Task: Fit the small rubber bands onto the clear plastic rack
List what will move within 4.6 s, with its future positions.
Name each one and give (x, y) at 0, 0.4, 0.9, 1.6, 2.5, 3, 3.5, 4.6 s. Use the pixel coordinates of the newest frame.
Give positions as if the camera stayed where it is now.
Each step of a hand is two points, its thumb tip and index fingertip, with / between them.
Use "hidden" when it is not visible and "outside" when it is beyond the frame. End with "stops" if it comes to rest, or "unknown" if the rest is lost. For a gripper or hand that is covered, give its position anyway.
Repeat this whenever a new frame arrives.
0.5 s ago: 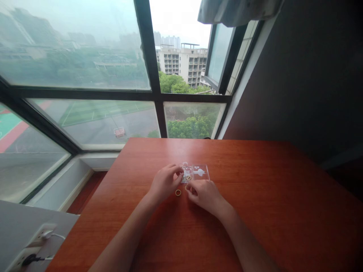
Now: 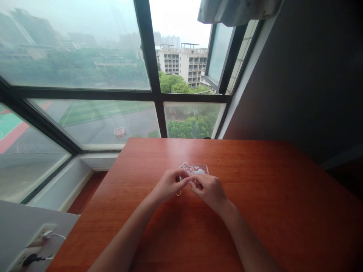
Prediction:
small yellow rubber band: (179, 193) (179, 193) (178, 194) (178, 194) (190, 178) (192, 173) hidden hidden
left hand: (190, 180)/(190, 183) (186, 178)/(188, 179) (185, 177)/(187, 179) (178, 172)/(179, 174) (188, 178)/(189, 180) (187, 176)/(188, 177) (185, 176)/(181, 159) (185, 184)/(184, 165)
right hand: (193, 182)/(190, 183) (196, 178)/(194, 179) (196, 180)/(193, 180) (182, 197)/(180, 198) (194, 180)/(191, 180) (199, 176)/(198, 175) (210, 172)/(210, 171) (196, 177)/(198, 161)

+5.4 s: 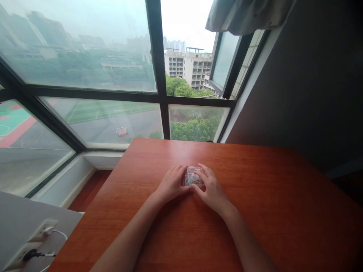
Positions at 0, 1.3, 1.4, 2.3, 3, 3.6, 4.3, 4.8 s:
clear plastic hinged box: (193, 177) (195, 181) (195, 181) (196, 179) (215, 165) (227, 163) (229, 165) (229, 165)
left hand: (193, 188)/(191, 170) (193, 194)/(193, 171) (193, 194)/(193, 171) (194, 189)/(193, 171) (192, 181)/(190, 167) (191, 184)/(192, 171) (191, 188)/(198, 181) (191, 188)/(199, 181)
right hand: (195, 185)/(194, 173) (197, 190)/(193, 176) (197, 191)/(193, 176) (197, 187)/(193, 174) (214, 172)/(220, 161) (219, 169)/(223, 160) (191, 185)/(191, 191) (192, 185)/(191, 190)

